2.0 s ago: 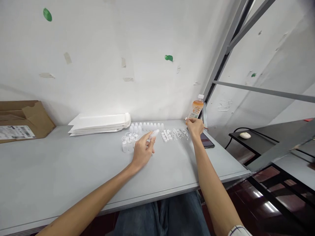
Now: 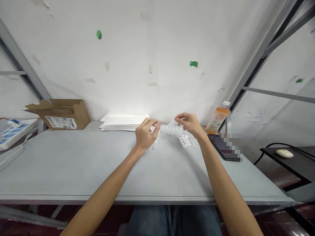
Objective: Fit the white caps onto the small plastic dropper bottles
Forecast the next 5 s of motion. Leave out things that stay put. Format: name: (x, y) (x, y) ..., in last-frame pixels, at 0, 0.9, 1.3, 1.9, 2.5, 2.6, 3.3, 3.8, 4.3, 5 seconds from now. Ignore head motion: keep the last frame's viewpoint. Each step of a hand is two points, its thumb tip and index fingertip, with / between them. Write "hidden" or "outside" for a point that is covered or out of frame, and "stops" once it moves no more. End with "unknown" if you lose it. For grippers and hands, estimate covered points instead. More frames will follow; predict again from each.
small translucent dropper bottle: (172, 124) (160, 132) (161, 132) hidden hidden hidden hidden hidden hidden hidden
small translucent dropper bottle: hidden hidden hidden (152, 136) (153, 135) (154, 133) (156, 129) (159, 130) stops
left hand: (159, 123)/(160, 124) (154, 127)/(154, 130) (156, 132)/(156, 135) (154, 131)/(156, 135) (158, 129)/(158, 131) (159, 129)/(159, 129) (161, 127)/(163, 122) (161, 128)/(165, 125) (160, 129)/(162, 122) (163, 130)/(166, 127)
right hand: (174, 119)/(175, 121) (163, 130)/(160, 128) (164, 130)/(161, 127) (156, 134)/(154, 135) (165, 128)/(164, 129) (167, 126)/(165, 127) (165, 122)/(165, 124) (164, 122)/(166, 127) (164, 125)/(161, 129) (167, 128)/(163, 129)

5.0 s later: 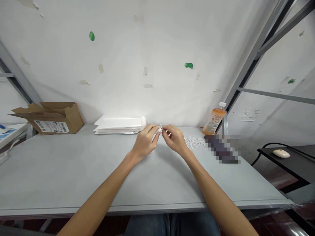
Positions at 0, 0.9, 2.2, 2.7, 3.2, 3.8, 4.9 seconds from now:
small translucent dropper bottle: (157, 132) (160, 136) (162, 136) (162, 135) (161, 134) (161, 131) (163, 134)
small white bottle cap: (160, 130) (163, 134) (166, 133) (166, 134) (168, 133) stops
left hand: (159, 133)/(162, 130) (163, 136)/(165, 134) (163, 136)/(167, 132) (162, 136)/(165, 133) (165, 135)/(166, 132) (166, 134)/(164, 129) (163, 129)/(160, 142)
right hand: (164, 131)/(159, 132) (174, 132)/(169, 133) (167, 131)/(166, 137) (166, 132)/(166, 138) (167, 133)/(165, 134) (170, 130)/(168, 133) (170, 135)/(167, 130)

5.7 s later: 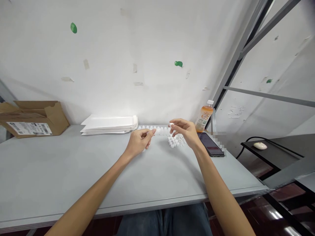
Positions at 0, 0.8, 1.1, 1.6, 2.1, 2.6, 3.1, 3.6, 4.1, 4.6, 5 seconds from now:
small translucent dropper bottle: (154, 132) (156, 135) (157, 135) (158, 136) (157, 136) (160, 134) (161, 139) (164, 143) (165, 145) (166, 146) (164, 140)
small white bottle cap: (171, 125) (179, 145) (179, 146) (179, 147) hidden hidden hidden hidden hidden hidden hidden
left hand: (156, 131)/(151, 142) (159, 134)/(157, 140) (160, 135)/(158, 141) (159, 137)/(158, 136) (158, 138)/(160, 134) (159, 138)/(159, 135) (161, 141)/(162, 141) (163, 146)/(164, 143) (164, 148)/(164, 145) (165, 149)/(165, 147) (163, 144)/(162, 142)
right hand: (172, 125)/(170, 124) (180, 147)/(179, 148) (180, 147)/(179, 147) (179, 132)/(179, 137) (163, 132)/(158, 134) (165, 127)/(165, 132) (186, 120)/(182, 123) (187, 128)/(185, 132) (191, 132)/(190, 133) (190, 131)/(191, 135) (170, 130)/(167, 135)

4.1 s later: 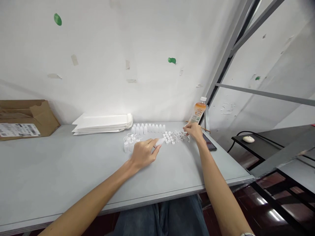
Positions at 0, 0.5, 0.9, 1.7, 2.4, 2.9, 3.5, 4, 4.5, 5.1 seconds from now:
small translucent dropper bottle: (159, 142) (160, 143) (158, 137) (149, 128) (148, 129) (148, 130) (148, 130) hidden hidden hidden
small translucent dropper bottle: hidden hidden hidden hidden (129, 136) (128, 134) (140, 141) (152, 147) (154, 147) (153, 144)
left hand: (159, 145)/(159, 142) (159, 146)/(159, 144) (157, 141)/(157, 139) (127, 118)/(127, 125) (133, 130)/(134, 134) (131, 129)/(133, 132) (156, 136)/(157, 140) (154, 132)/(156, 138) (155, 133)/(156, 138) (157, 137)/(158, 143)
right hand: (185, 128)/(184, 130) (184, 128)/(185, 132) (164, 127)/(162, 132) (150, 129)/(152, 128) (150, 129)/(150, 126) (156, 123)/(156, 123) (166, 119)/(166, 126) (157, 135)/(156, 136) (158, 138)/(155, 139) (160, 137)/(156, 136)

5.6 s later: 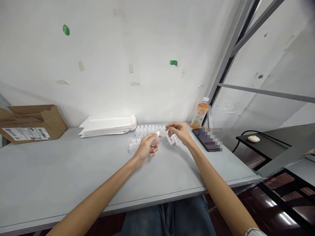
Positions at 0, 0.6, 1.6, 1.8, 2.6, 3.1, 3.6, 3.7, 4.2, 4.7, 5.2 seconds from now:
small translucent dropper bottle: (155, 140) (156, 140) (154, 135) (153, 136) (154, 132) (156, 134) (157, 133) (158, 134) stops
small white bottle cap: (158, 134) (160, 136) (158, 132) (158, 133) (160, 131) (161, 132) (162, 130) (163, 130) (162, 133) (172, 131) (174, 142)
left hand: (159, 133)/(162, 137) (163, 137)/(158, 137) (155, 133)/(155, 140) (155, 132)/(155, 130) (156, 134)/(155, 131) (154, 131)/(151, 140) (154, 128)/(150, 144) (155, 129)/(154, 143) (164, 139)/(160, 135) (159, 133)/(159, 138) (160, 134)/(161, 139)
right hand: (169, 128)/(167, 129) (163, 135)/(163, 136) (161, 133)/(159, 133) (161, 133)/(158, 132) (162, 129)/(160, 131) (162, 133)/(160, 131) (163, 133)/(162, 129) (163, 133)/(162, 129) (161, 132)/(161, 134) (171, 133)/(172, 132) (175, 144)/(174, 144)

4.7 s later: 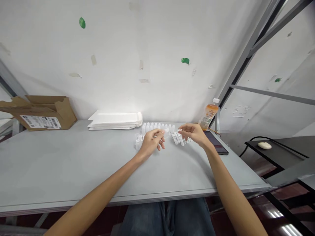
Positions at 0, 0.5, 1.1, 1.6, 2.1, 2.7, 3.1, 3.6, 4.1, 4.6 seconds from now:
small translucent dropper bottle: (164, 132) (165, 133) (166, 134) (167, 140) stops
small white bottle cap: (179, 130) (180, 142) (180, 144) hidden hidden hidden hidden hidden hidden hidden
left hand: (166, 131)/(165, 136) (168, 132)/(168, 137) (168, 133)/(169, 137) (170, 141)/(171, 139) (169, 143)/(171, 140) (169, 143)/(173, 143) (168, 141)/(172, 141) stops
right hand: (178, 132)/(178, 131) (181, 143)/(179, 143) (182, 142)/(180, 143) (175, 134)/(173, 136) (173, 140)/(169, 141) (173, 143)/(169, 142) (172, 141)/(168, 140) (175, 143)/(168, 142) stops

